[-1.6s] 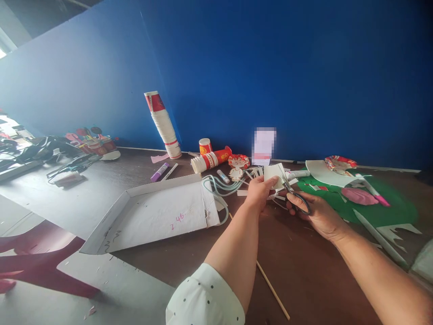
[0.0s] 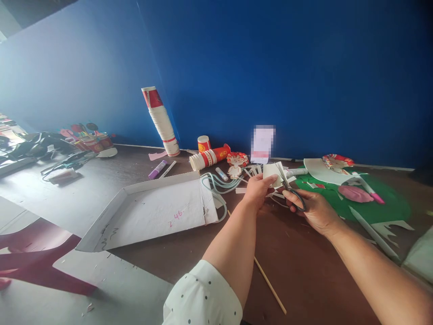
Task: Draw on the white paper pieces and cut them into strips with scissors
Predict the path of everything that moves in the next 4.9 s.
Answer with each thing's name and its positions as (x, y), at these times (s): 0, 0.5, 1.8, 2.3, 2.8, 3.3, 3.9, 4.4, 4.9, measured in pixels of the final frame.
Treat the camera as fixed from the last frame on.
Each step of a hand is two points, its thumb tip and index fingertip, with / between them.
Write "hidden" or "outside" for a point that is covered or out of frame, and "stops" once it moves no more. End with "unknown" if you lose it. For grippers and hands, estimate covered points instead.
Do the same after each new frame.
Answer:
black-handled scissors: (289, 189) (289, 188) (310, 181) (313, 184) (314, 183) (315, 182) (320, 181) (316, 182) (325, 181)
white paper cup partly cut into strips: (269, 180) (269, 180) (278, 182) (282, 185) (282, 186) (283, 186) (278, 184) (284, 189) (287, 188)
left hand: (278, 175)/(278, 175) (280, 174)/(278, 175) (291, 179)/(286, 182) (297, 185)/(291, 187) (299, 185)/(295, 185) (299, 181)/(291, 182) (290, 179)/(286, 181) (300, 189)/(293, 189) (292, 190)/(287, 190)
right hand: (282, 190)/(280, 199) (283, 190)/(283, 201) (293, 189)/(297, 179) (295, 187)/(302, 180) (295, 188)/(303, 182) (293, 187)/(303, 180) (298, 184)/(310, 174) (297, 187)/(304, 178) (306, 185)/(313, 177)

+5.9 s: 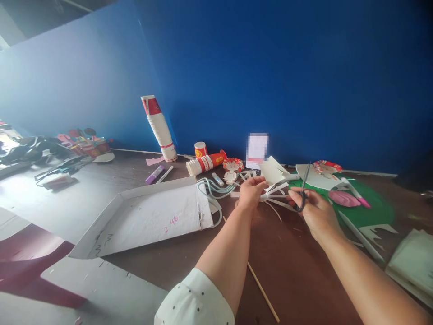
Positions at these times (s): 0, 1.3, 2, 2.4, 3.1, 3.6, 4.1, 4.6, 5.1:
black-handled scissors: (303, 189) (316, 188) (313, 188) (311, 188) (310, 187) (308, 188) stops
white paper cup partly cut into strips: (267, 185) (278, 188) (276, 188) (270, 183) stops
left hand: (269, 182)/(267, 179) (282, 189)/(279, 187) (289, 188)/(280, 193) (276, 182)/(272, 187) (271, 182)/(272, 184) stops
right hand: (287, 190)/(290, 188) (298, 187)/(300, 186) (294, 188)/(299, 185) (292, 189)/(296, 186) (290, 190)/(295, 187) stops

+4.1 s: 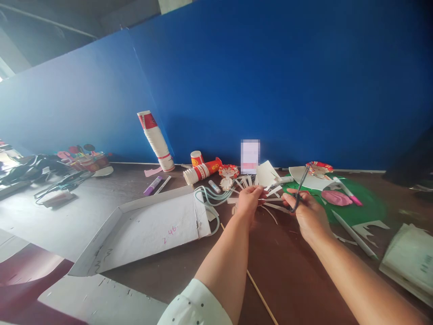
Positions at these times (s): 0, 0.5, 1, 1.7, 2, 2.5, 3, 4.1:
black-handled scissors: (299, 190) (299, 190) (299, 191) (296, 191) (295, 192) (294, 192) (289, 193) (277, 199)
right hand: (281, 193)/(286, 189) (282, 193)/(286, 190) (281, 193)/(285, 190) (280, 193)/(282, 190) (279, 194)/(281, 191) (279, 194)/(281, 191) (274, 196)/(278, 193) (265, 205)/(268, 205)

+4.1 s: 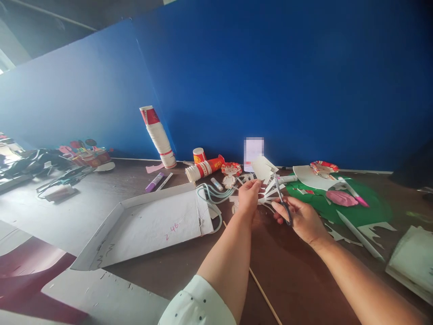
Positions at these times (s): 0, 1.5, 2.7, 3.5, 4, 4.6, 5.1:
left hand: (261, 179)/(263, 183) (271, 181)/(271, 187) (268, 178)/(268, 183) (273, 182)/(270, 187) stops
right hand: (270, 204)/(272, 204) (273, 203)/(269, 202) (273, 201)/(271, 204) (273, 201)/(274, 207) (274, 202)/(272, 205) (278, 198)/(274, 203) (279, 198)/(275, 204)

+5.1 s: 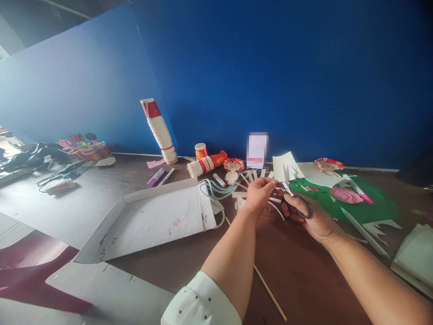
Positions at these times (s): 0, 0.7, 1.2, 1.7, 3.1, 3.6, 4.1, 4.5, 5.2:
right hand: (284, 194)/(279, 200) (283, 195)/(278, 199) (283, 195)/(285, 203) (281, 195)/(282, 202) (280, 196)/(287, 210) (280, 195)/(279, 201) (282, 194)/(277, 197) (282, 195)/(279, 200) (283, 194)/(276, 197)

